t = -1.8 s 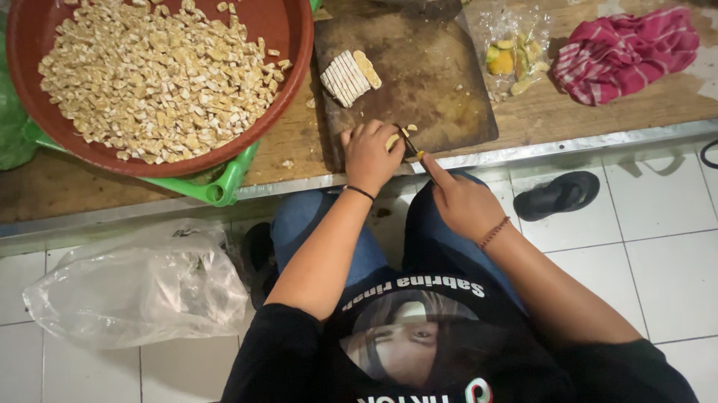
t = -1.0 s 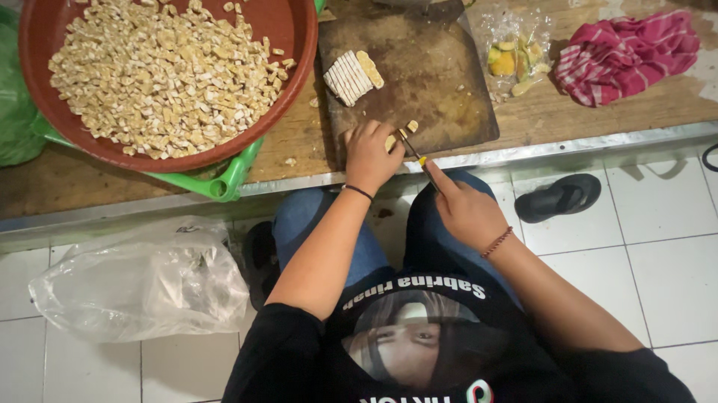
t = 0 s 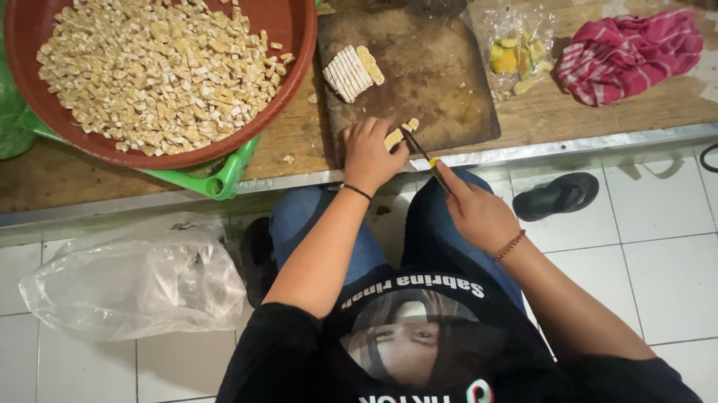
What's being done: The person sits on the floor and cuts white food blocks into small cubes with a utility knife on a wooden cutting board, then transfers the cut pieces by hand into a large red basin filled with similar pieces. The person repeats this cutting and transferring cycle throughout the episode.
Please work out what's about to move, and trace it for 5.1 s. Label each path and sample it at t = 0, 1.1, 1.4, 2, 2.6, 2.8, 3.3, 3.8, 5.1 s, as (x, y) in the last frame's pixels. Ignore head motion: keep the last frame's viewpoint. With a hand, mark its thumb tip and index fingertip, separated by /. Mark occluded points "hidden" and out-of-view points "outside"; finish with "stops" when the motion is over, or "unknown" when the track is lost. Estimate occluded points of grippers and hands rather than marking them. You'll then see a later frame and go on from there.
yellow and black utility knife: (433, 162) (425, 167) (423, 158) (412, 157) (427, 160) (417, 161) (410, 157) (426, 162) (419, 161)
left hand: (401, 142)/(392, 127) (396, 141)/(390, 132) (397, 146)/(387, 130) (394, 144)/(389, 135) (396, 144)/(386, 127) (391, 145)/(384, 133) (391, 145)/(386, 132) (395, 142)/(385, 129) (386, 140)/(382, 131)
right hand: (450, 198)/(439, 160) (444, 201)/(432, 165) (442, 195)/(431, 158) (431, 191)/(419, 157) (445, 196)/(433, 160) (435, 196)/(424, 161) (428, 191)/(416, 156) (444, 197)/(431, 162) (439, 194)/(427, 160)

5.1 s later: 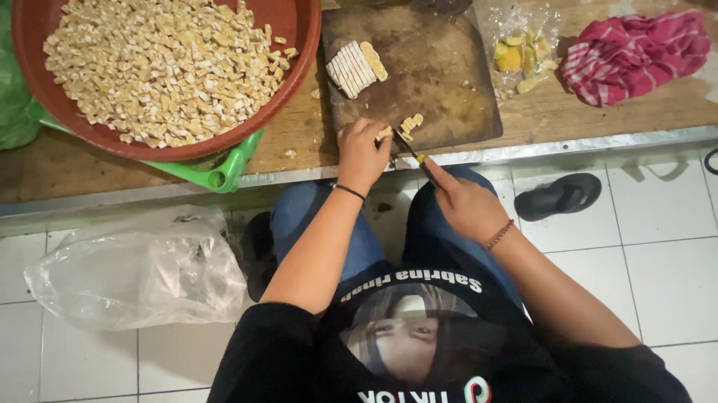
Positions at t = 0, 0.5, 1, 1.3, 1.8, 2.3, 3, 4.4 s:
yellow and black utility knife: (421, 159) (413, 157) (408, 155) (419, 157) (411, 157) (411, 158) (408, 157) (448, 66)
left hand: (389, 137)/(385, 128) (387, 140)/(383, 128) (386, 139)/(382, 130) (389, 138)/(383, 125) (387, 142)/(382, 131) (387, 140)/(381, 132) (382, 139)/(377, 130) (415, 128)/(410, 108)
right hand: (440, 193)/(429, 158) (432, 191)/(420, 156) (425, 188)/(415, 153) (437, 190)/(426, 156) (430, 192)/(418, 157) (430, 192)/(418, 157) (426, 193)/(415, 156) (458, 104)/(458, 64)

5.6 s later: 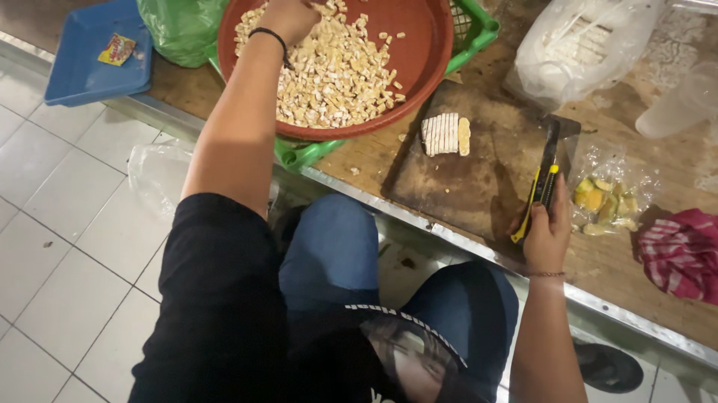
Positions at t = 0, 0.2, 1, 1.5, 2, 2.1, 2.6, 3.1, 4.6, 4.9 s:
yellow and black utility knife: (547, 179) (547, 179) (547, 169) (563, 191) (569, 207) (568, 208) (571, 202) (564, 198) (442, 237) (445, 244)
pale tempeh slice: hidden hidden hidden (443, 143) (436, 151) (437, 152) (414, 205) (432, 205) (422, 211) (425, 209)
left hand: (321, 17)/outside (341, 71)/(330, 31) (366, 52)/(359, 33) (447, 157)/(447, 116) (439, 153)/(435, 132) (443, 152)/(442, 134) (411, 209)/(418, 197) (425, 210)/(435, 199) (427, 215)/(425, 210) (427, 213)/(426, 207)
right hand: (536, 208)/(558, 172) (535, 205)/(558, 171) (533, 199)/(561, 166) (544, 222)/(578, 188) (546, 237)/(585, 202) (548, 237)/(586, 202) (560, 225)/(589, 195) (552, 219)/(581, 188) (448, 279)/(451, 239) (448, 286)/(450, 248)

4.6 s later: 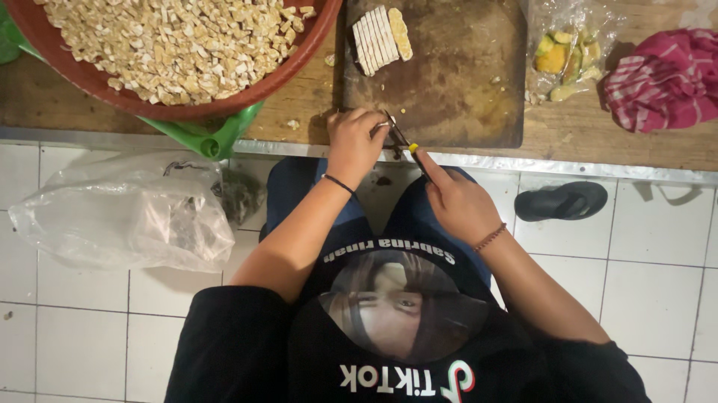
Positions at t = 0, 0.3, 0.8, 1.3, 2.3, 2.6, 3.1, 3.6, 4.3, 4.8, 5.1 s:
yellow and black utility knife: (413, 148) (417, 153) (414, 145) (406, 139) (405, 138) (407, 141) (413, 143) (400, 135) (416, 142) (403, 140) (404, 144)
left hand: (388, 127)/(384, 122) (387, 125)/(385, 119) (384, 120)/(383, 115) (384, 119)/(383, 112) (385, 118)/(382, 113) (385, 117)/(380, 110) (381, 115)/(378, 108) (383, 114)/(379, 113) (385, 117)/(380, 104) (382, 114)/(379, 117) (382, 113)/(378, 115)
right hand: (431, 186)/(422, 147) (433, 191)/(423, 155) (430, 184)/(423, 147) (422, 179)/(414, 140) (421, 177)/(413, 139) (422, 179)/(414, 141) (427, 183)/(421, 144) (418, 172)/(409, 134) (429, 182)/(424, 143) (417, 178)/(412, 140) (417, 182)/(411, 144)

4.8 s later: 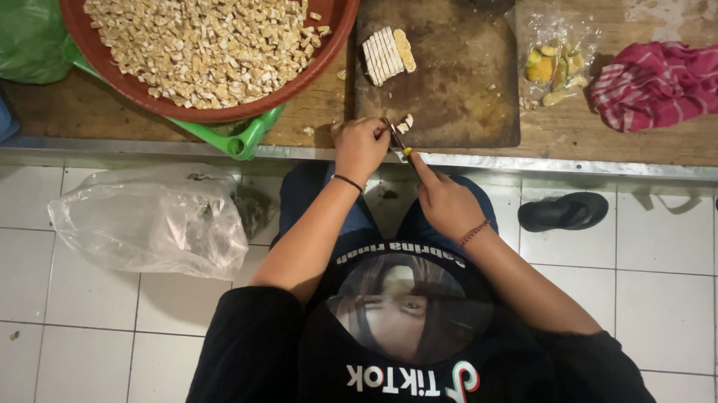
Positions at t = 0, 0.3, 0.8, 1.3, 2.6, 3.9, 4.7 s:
yellow and black utility knife: (407, 151) (409, 155) (410, 149) (406, 148) (484, 46) (489, 36) (472, 55)
handful of diced tempeh: (405, 124) (405, 124) (405, 124) (405, 124) (420, 98) outside hidden
few small tempeh bits: hidden hidden hidden hidden hidden (426, 91) (403, 118)
left hand: (386, 130)/(384, 132) (386, 129)/(383, 131) (382, 128)/(382, 125) (384, 128)/(382, 126) (430, 95)/(423, 92) outside (392, 134)/(401, 107)
right hand: (422, 187)/(416, 151) (422, 191)/(416, 155) (427, 185)/(418, 150) (425, 182)/(414, 147) (484, 74)/(495, 28) (489, 56)/(496, 13) (467, 80)/(485, 34)

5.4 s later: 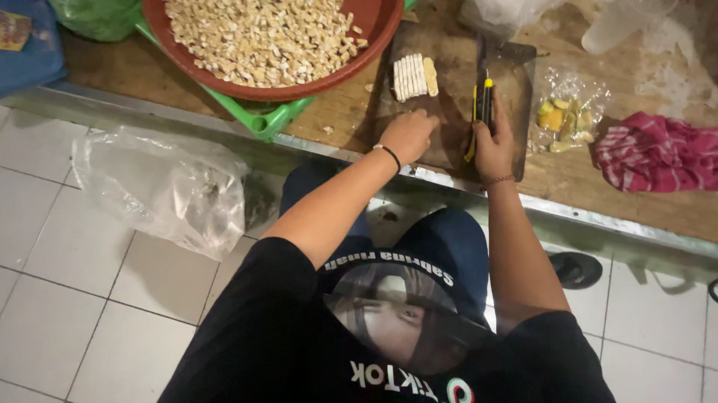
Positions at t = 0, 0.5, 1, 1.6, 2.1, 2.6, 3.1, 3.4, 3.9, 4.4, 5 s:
yellow and black utility knife: (484, 94) (488, 91) (499, 87) (507, 81) (501, 88) (486, 96) (479, 98) (477, 98) (478, 94) (482, 92) (484, 116)
few small tempeh bits: (426, 125) (422, 128) (424, 121) (430, 108) (290, 4) hidden hidden hidden hidden hidden hidden
pale tempeh slice: hidden hidden hidden hidden hidden hidden (396, 84) (391, 84) (393, 88) (398, 133) (423, 139)
left hand: (425, 138)/(430, 130) (419, 129)/(423, 124) (418, 129)/(425, 122) (436, 115)/(428, 110) outside (323, 20)/(316, 1) (404, 84)/(393, 79) (396, 83)/(391, 82) (388, 89)/(384, 89) (397, 143)/(396, 117) (432, 142)/(431, 134)
right hand: (474, 116)/(495, 72) (477, 109)/(500, 66) (487, 106)/(507, 67) (496, 102)/(514, 66) (491, 111)/(511, 73) (476, 119)/(499, 79) (470, 123)/(491, 83) (468, 123)/(489, 84) (468, 121)/(487, 81) (472, 114)/(494, 74) (486, 144)/(490, 106)

